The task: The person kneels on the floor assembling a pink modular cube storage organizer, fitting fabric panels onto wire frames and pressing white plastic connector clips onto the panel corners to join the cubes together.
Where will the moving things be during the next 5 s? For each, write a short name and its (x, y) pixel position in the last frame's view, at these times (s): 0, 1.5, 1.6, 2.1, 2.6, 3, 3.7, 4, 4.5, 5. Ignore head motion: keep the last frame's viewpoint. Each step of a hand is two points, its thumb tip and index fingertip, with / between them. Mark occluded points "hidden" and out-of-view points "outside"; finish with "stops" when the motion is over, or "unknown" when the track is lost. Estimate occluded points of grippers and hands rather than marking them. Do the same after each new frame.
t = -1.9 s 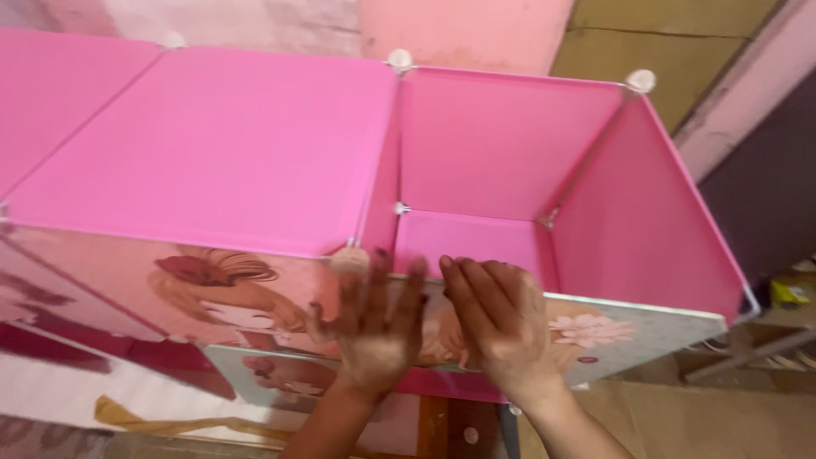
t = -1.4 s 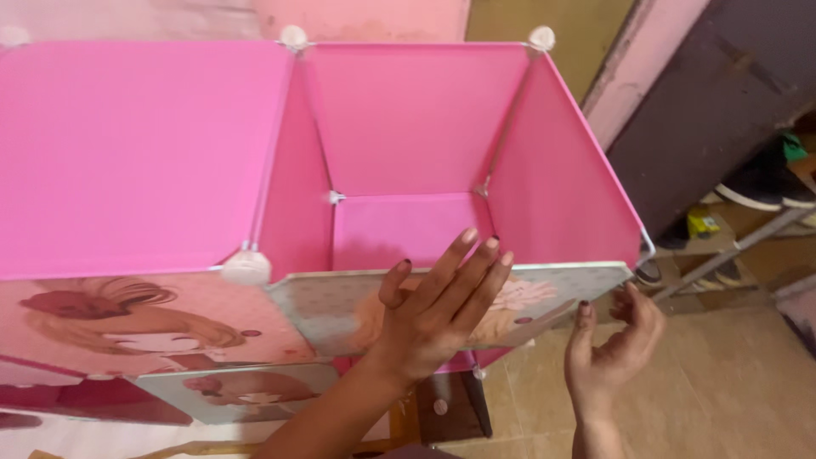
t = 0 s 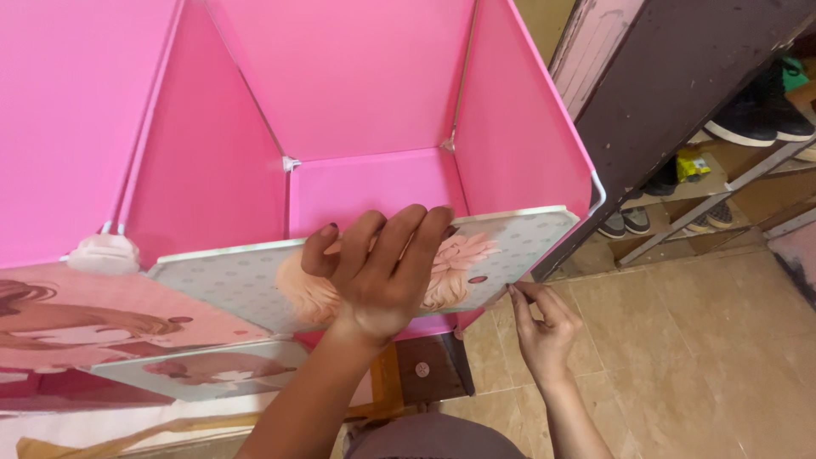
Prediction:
grey dotted door panel with blonde girl and flower: (380, 280) (370, 281) (371, 281) (373, 279) (368, 283) (370, 258) stops
grey door panel with brown-haired girl and red bow: (214, 374) (214, 374) (214, 374) (214, 374) (214, 374) (214, 374) (214, 374) (228, 344) (234, 343) (259, 347)
left hand: (436, 216)/(438, 211) (464, 316)/(462, 302) (464, 315)/(462, 301) (463, 313)/(463, 301) (459, 311)/(462, 300) (440, 318)/(443, 309) (290, 338)/(290, 327) (236, 350)/(225, 326) (223, 350)/(226, 323) (234, 365)/(240, 357)
right hand: (515, 289)/(519, 285) (495, 307)/(496, 302) (495, 308)/(496, 301) (494, 306)/(496, 301) (490, 306)/(494, 303) (475, 312)/(480, 314) (381, 332)/(378, 323) (352, 325)/(345, 317) (305, 337)/(296, 322) (305, 353)/(286, 341)

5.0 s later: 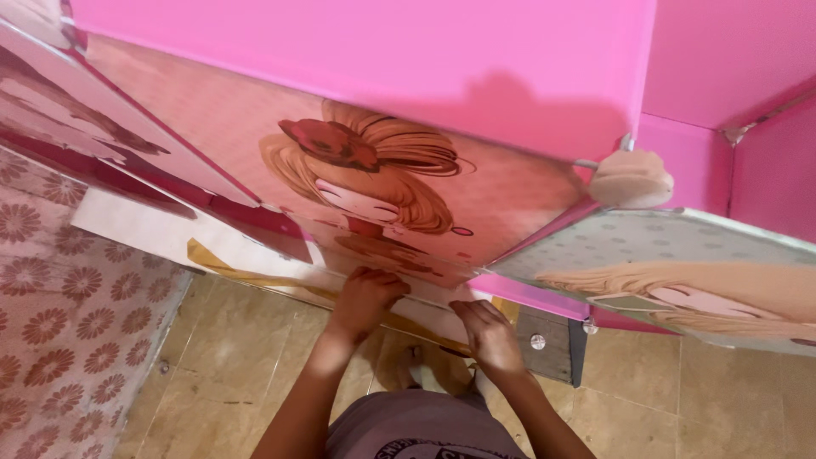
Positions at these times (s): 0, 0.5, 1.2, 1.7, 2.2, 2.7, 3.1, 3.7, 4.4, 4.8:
grey door panel with brown-haired girl and red bow: (398, 283) (460, 322) (565, 333) (578, 329) (572, 325) (569, 323) (568, 321) (569, 325) stops
left hand: (397, 298)/(403, 293) (440, 336)/(447, 327) (474, 317)/(481, 313) (490, 297)/(492, 286) (484, 295)/(487, 285) (481, 295)/(483, 285) (481, 295)/(482, 286) (484, 295)/(485, 288) (477, 299)/(480, 288) (475, 299)/(477, 291)
right hand: (468, 322)/(456, 302) (508, 343)/(499, 323) (622, 352)/(609, 338) (638, 359)/(621, 337) (631, 354)/(617, 336) (623, 349)/(610, 330) (621, 348)/(608, 329) (561, 337)/(537, 307) (537, 328)/(514, 294) (532, 330)/(508, 296)

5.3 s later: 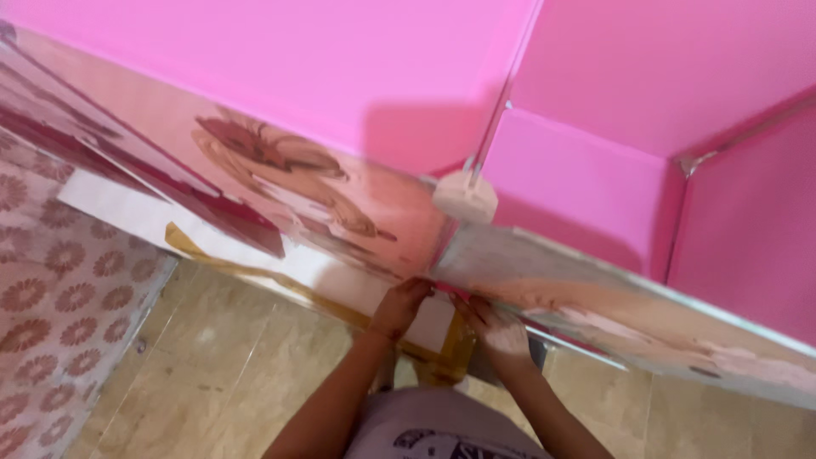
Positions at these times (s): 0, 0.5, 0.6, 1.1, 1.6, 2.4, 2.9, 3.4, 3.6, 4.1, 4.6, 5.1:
left hand: (426, 294)/(433, 287) (428, 290)/(433, 283) (429, 291)/(434, 283) (434, 290)/(433, 280) (424, 293)/(416, 275) (425, 290)/(414, 275) (430, 286)/(413, 277) (430, 289)/(413, 283) (430, 288)/(413, 282) (431, 295)/(421, 281) (443, 306)/(447, 292) (418, 295)/(422, 280)
right hand: (480, 320)/(454, 291) (481, 322)/(460, 290) (485, 326)/(467, 294) (507, 342)/(498, 314) (508, 342)/(498, 313) (505, 336)/(500, 314) (502, 345)/(495, 314) (496, 338)/(493, 316) (497, 341)/(492, 316) (559, 363)/(557, 338) (560, 363)/(559, 340) (514, 352)/(510, 320)

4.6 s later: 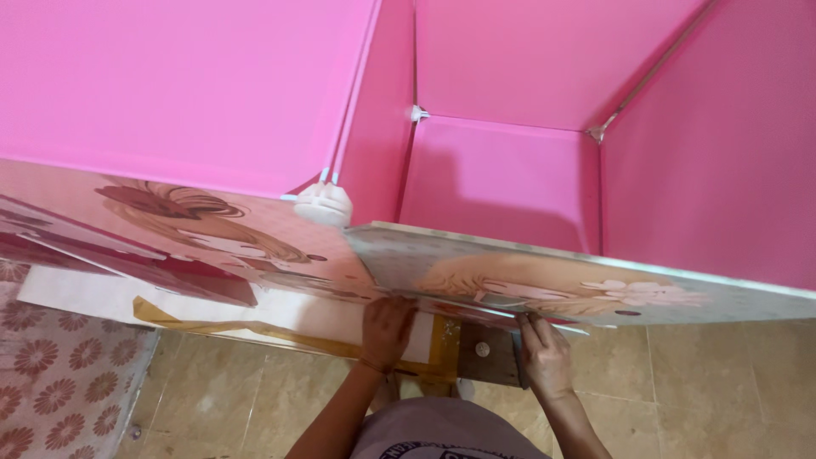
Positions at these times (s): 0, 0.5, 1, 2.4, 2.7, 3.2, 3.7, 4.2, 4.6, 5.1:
left hand: (408, 308)/(407, 294) (382, 304)/(380, 289) (394, 301)/(384, 292) (393, 294)/(384, 293) (395, 294)/(386, 293) (400, 308)/(389, 303) (496, 343)/(519, 328) (506, 342)/(525, 325) (518, 347)/(539, 331) (551, 343)/(574, 328)
right hand: (528, 334)/(521, 313) (483, 334)/(472, 306) (474, 326)/(461, 304) (473, 324)/(463, 305) (470, 315)/(464, 308) (534, 343)/(531, 323) (581, 345)/(588, 337) (574, 344)/(573, 337) (572, 342)/(571, 336) (571, 349)/(569, 334)

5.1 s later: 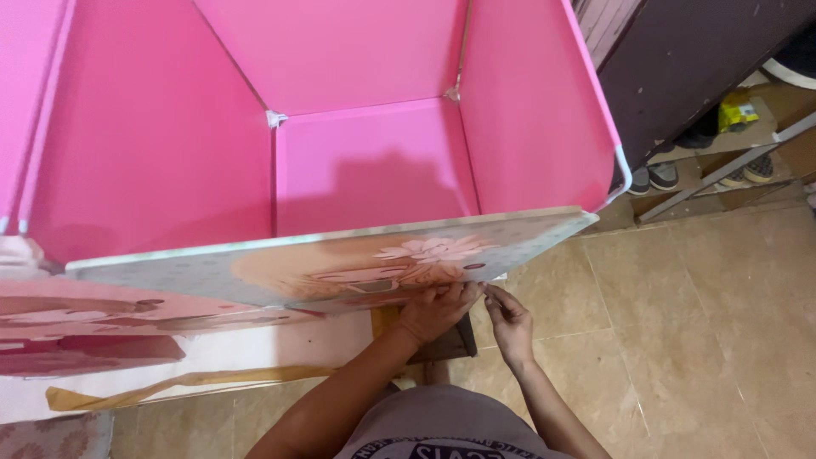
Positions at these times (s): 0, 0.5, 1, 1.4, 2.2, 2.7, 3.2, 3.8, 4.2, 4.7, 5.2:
grey door panel with brown-haired girl and red bow: (390, 298) (393, 299) (394, 300) (393, 299) (389, 303) (380, 298) (374, 311) stops
left hand: (462, 301)/(479, 280) (470, 295)/(476, 284) (473, 298)/(483, 285) (473, 298)/(486, 285) (437, 310)/(454, 292) (401, 323)/(411, 300) (366, 329)/(367, 307) (378, 352)/(384, 336) (376, 371)/(382, 360) (365, 364)/(374, 352) (300, 360)/(307, 342)
right hand: (489, 300)/(485, 286) (491, 301)/(487, 289) (488, 305)/(483, 295) (489, 307)/(484, 291) (486, 303)/(486, 288) (469, 308)/(464, 298) (439, 333)/(433, 326) (429, 334)/(422, 323) (419, 356)/(417, 338) (418, 335)/(424, 309) (358, 338)/(345, 323)

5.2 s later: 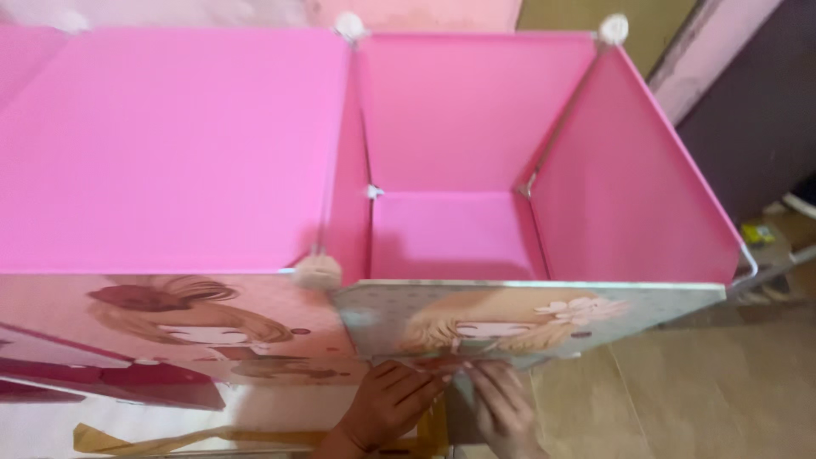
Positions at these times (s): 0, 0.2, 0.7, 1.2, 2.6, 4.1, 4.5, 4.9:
left hand: (429, 398)/(443, 378) (409, 374)/(423, 363) (339, 269)/(332, 237) (328, 263)/(336, 245) (337, 253)/(340, 229) (331, 260)/(336, 225) (334, 253)/(335, 229) (335, 250)/(335, 230)
right hand: (479, 383)/(474, 366) (527, 370)/(529, 360) (573, 278)/(579, 252) (565, 279)/(574, 264) (443, 271)/(429, 240) (364, 276)/(366, 259) (360, 273)/(373, 264) (364, 272)/(377, 264)

